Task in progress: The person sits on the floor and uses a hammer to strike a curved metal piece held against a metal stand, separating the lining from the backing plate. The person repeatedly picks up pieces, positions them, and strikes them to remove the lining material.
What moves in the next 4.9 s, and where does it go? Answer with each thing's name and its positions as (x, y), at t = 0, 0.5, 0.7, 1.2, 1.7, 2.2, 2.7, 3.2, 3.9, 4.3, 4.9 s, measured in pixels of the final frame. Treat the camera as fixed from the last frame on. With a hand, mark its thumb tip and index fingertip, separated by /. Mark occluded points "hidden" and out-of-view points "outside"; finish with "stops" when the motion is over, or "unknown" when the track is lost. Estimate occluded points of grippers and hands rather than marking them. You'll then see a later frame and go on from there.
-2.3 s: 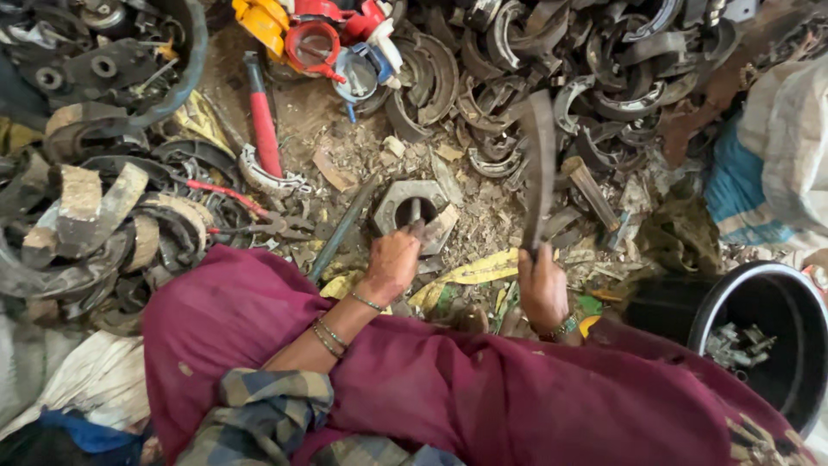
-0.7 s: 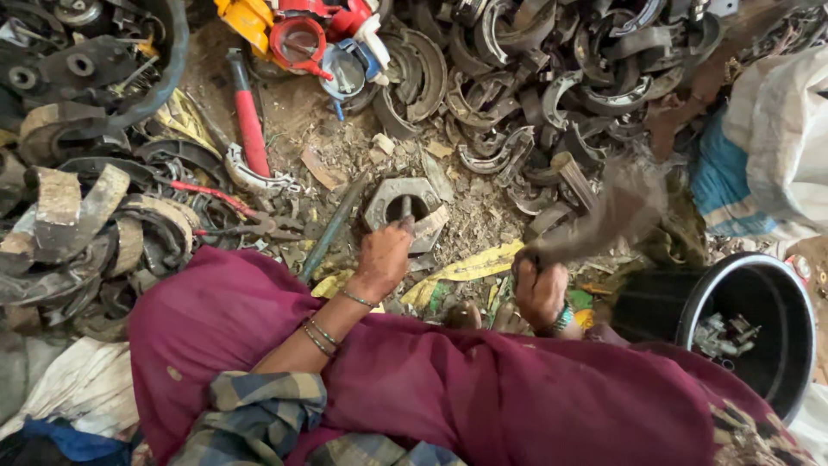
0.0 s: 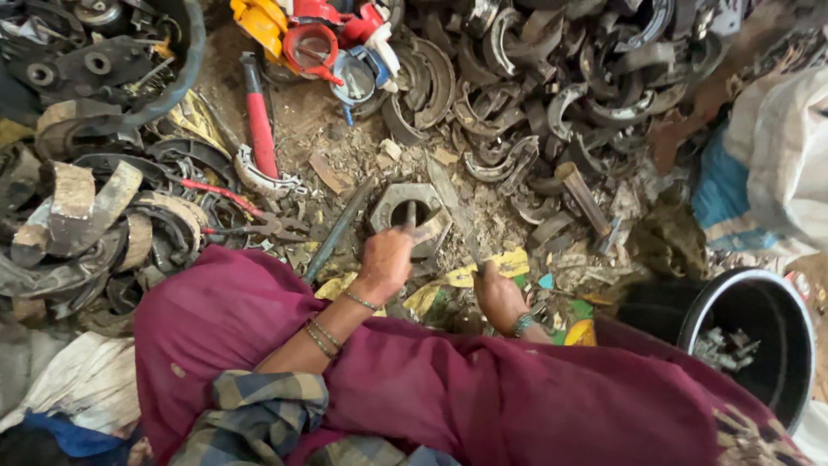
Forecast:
curved metal chopping blade: (457, 217) (456, 222) (486, 221) (467, 231) (483, 216) (498, 205) (531, 191) (525, 187) (604, 257) (635, 217) (578, 232)
brake shoe with tan lining: (428, 229) (431, 226) (427, 222) (427, 216) (438, 211) (444, 210) (445, 211) (444, 212) (448, 214) (447, 214) (451, 220)
left hand: (401, 251)/(409, 236) (401, 245)/(404, 239) (401, 239)/(402, 232) (431, 239)/(408, 214) (429, 223)/(430, 219) (434, 224)/(429, 219) (439, 227)/(429, 220) (437, 228)/(431, 220) (447, 233)/(435, 223) (445, 230)/(435, 221) (449, 238)/(435, 226)
right hand: (487, 269)/(495, 265) (487, 274)/(496, 265) (487, 285)/(502, 270) (477, 287)/(488, 289) (488, 282)/(493, 277) (501, 278)/(508, 271) (519, 274)/(518, 273) (515, 275)/(518, 267) (526, 269)/(522, 266) (558, 258)/(546, 255) (522, 265)/(523, 255)

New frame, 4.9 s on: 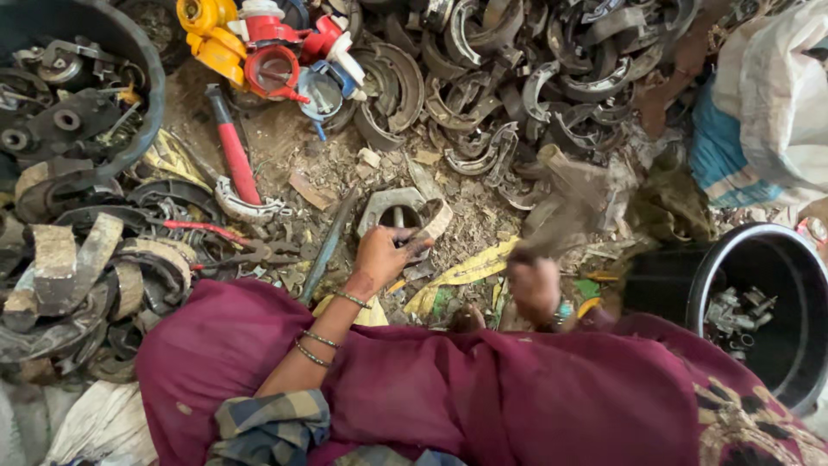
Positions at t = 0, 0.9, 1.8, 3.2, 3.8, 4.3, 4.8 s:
curved metal chopping blade: (563, 220) (534, 184) (491, 208) (545, 196) (492, 203) (477, 204) (469, 216)
left hand: (433, 244)/(418, 233) (422, 242)/(410, 236) (426, 242)/(413, 231) (431, 261)/(420, 255) (433, 263)/(424, 257) stops
right hand: (512, 259)/(511, 249) (515, 260)/(513, 255) (491, 270)/(498, 263) (497, 253)/(501, 244) (480, 260)/(488, 256) (479, 264)/(486, 252) (475, 267)/(482, 258)

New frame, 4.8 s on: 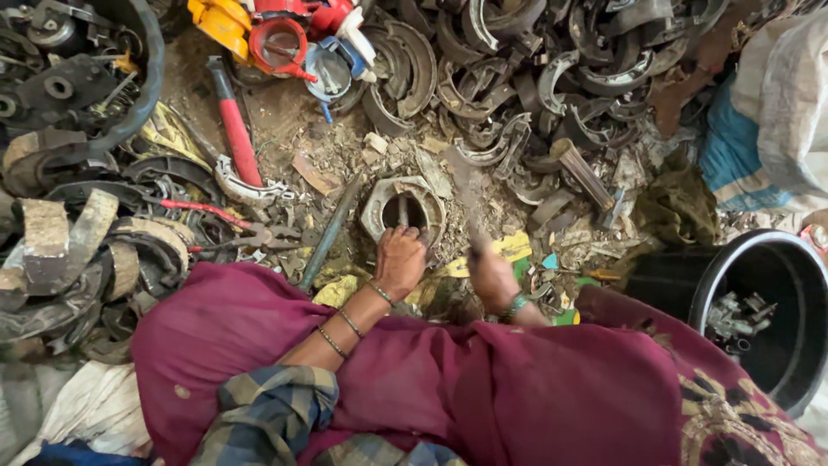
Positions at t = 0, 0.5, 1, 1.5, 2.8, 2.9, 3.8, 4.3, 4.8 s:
curved metal chopping blade: (468, 205) (441, 198) (444, 198) (443, 195) (465, 199) (457, 201) (454, 198) (459, 188) (473, 168)
brake shoe with tan lining: (433, 210) (431, 211) (432, 210) (431, 205) (417, 193) stops
left hand: (426, 253)/(421, 247) (424, 253)/(426, 242) (423, 252)/(426, 247) (423, 255)/(422, 253) (427, 251)/(432, 234) (433, 250)/(433, 237) (396, 207)/(386, 195) (398, 207)/(383, 200) (394, 206)/(380, 203)
right hand: (471, 256)/(479, 248) (461, 255)/(471, 249) (461, 255)/(471, 247) (459, 261)/(452, 271) (471, 260)/(479, 257) (466, 262)/(477, 254) (468, 259)/(477, 255) (476, 254)/(483, 253) (474, 247)/(482, 239)

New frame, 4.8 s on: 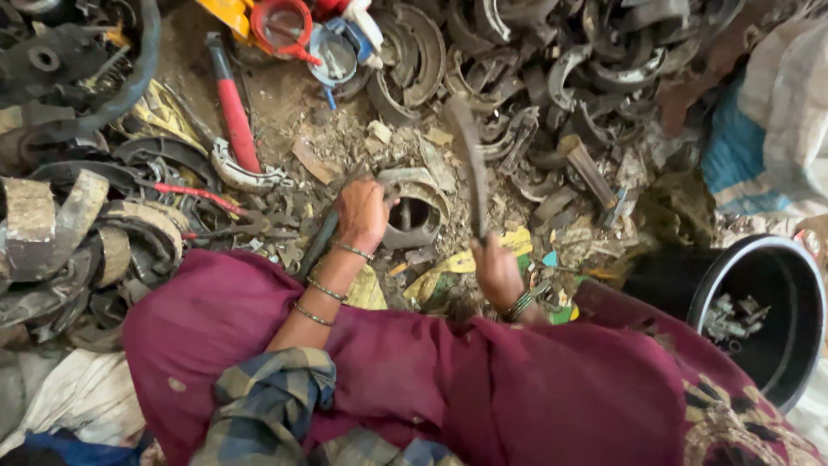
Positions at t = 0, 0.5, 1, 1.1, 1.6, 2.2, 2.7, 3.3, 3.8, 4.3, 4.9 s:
curved metal chopping blade: (475, 168) (487, 168) (510, 167) (565, 209) (568, 227) (447, 195) (447, 197) (453, 212) (450, 212) (453, 214) (555, 231)
brake shoe with tan lining: (419, 189) (419, 191) (416, 191) (415, 194) (415, 194) (412, 185) (416, 185) (411, 172) (401, 183) (406, 212) (412, 220)
left hand: (394, 204)/(380, 200) (395, 206)/(382, 204) (396, 205)/(385, 198) (396, 207)/(386, 198) (396, 209)/(382, 204) (391, 203)/(383, 198) (395, 203)/(384, 195) (382, 186)/(378, 169) (384, 212)/(374, 181) (389, 231)/(376, 208) (385, 235)/(382, 226)
right hand: (473, 248)/(481, 240) (481, 246)/(495, 232) (488, 242)/(511, 230) (500, 243)/(510, 235) (504, 251)/(513, 238) (468, 249)/(475, 248) (461, 254)/(474, 253) (466, 272)/(473, 274) (459, 272)/(470, 267) (460, 272)/(471, 267) (483, 255)/(488, 248)

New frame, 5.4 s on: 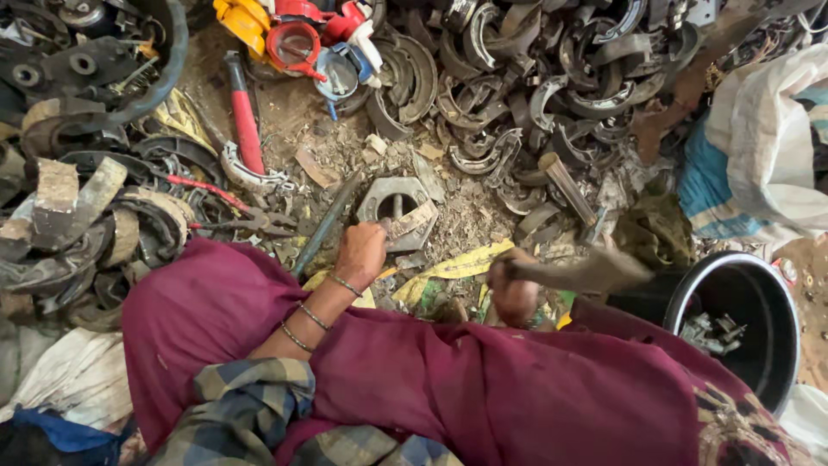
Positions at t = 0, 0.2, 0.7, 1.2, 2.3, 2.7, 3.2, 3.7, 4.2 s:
curved metal chopping blade: (576, 274) (473, 218) (479, 220) (443, 220) (472, 195) (442, 209) (450, 213) (456, 219) (453, 220)
left hand: (381, 239)/(378, 242) (383, 242)/(379, 243) (377, 241)/(377, 245) (386, 248)/(384, 252) (386, 244)/(384, 247) (390, 253)/(387, 250) (395, 253)/(389, 251) (390, 243)/(388, 247) (389, 245)/(389, 248)
right hand: (500, 266)/(495, 268) (476, 274)/(484, 266) (473, 275)/(478, 267) (465, 296)/(466, 287) (470, 266)/(478, 247) (463, 266)/(471, 261) (466, 262)/(478, 258) (469, 266)/(478, 262) (463, 272)/(473, 266)

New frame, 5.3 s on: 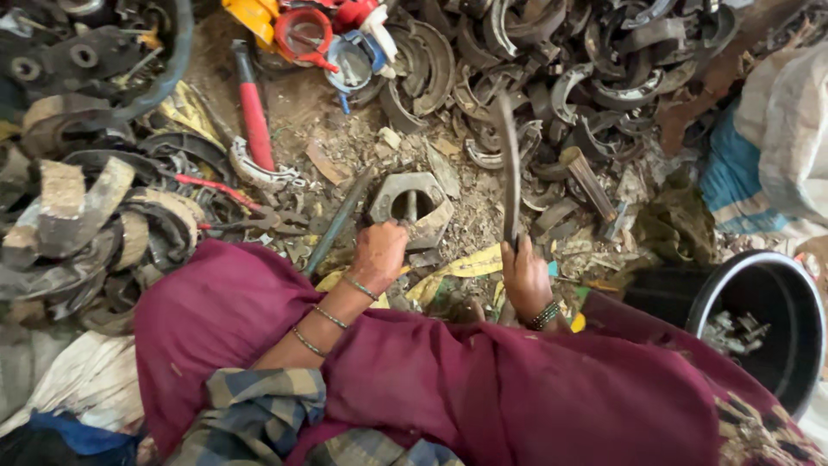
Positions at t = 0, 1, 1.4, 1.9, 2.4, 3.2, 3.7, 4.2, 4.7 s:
curved metal chopping blade: (512, 171) (468, 210) (458, 227) (458, 226) (457, 225) (465, 223) (465, 193) stops
brake shoe with tan lining: (428, 221) (419, 219) (427, 217) (434, 173) (421, 164) (433, 173) stops
left hand: (395, 240)/(397, 241) (396, 239)/(394, 225) (432, 234)/(417, 199) (441, 190)/(441, 158) (417, 147)/(402, 143) (415, 151)/(393, 184) (422, 156)/(405, 191) stops
right hand: (511, 255)/(511, 241) (479, 272)/(489, 271) (476, 290)/(481, 283) (459, 296)/(464, 278) (464, 285)/(470, 273) (472, 276)/(477, 270) (471, 252)/(478, 250) (471, 251)/(478, 254) (465, 247)/(472, 250)

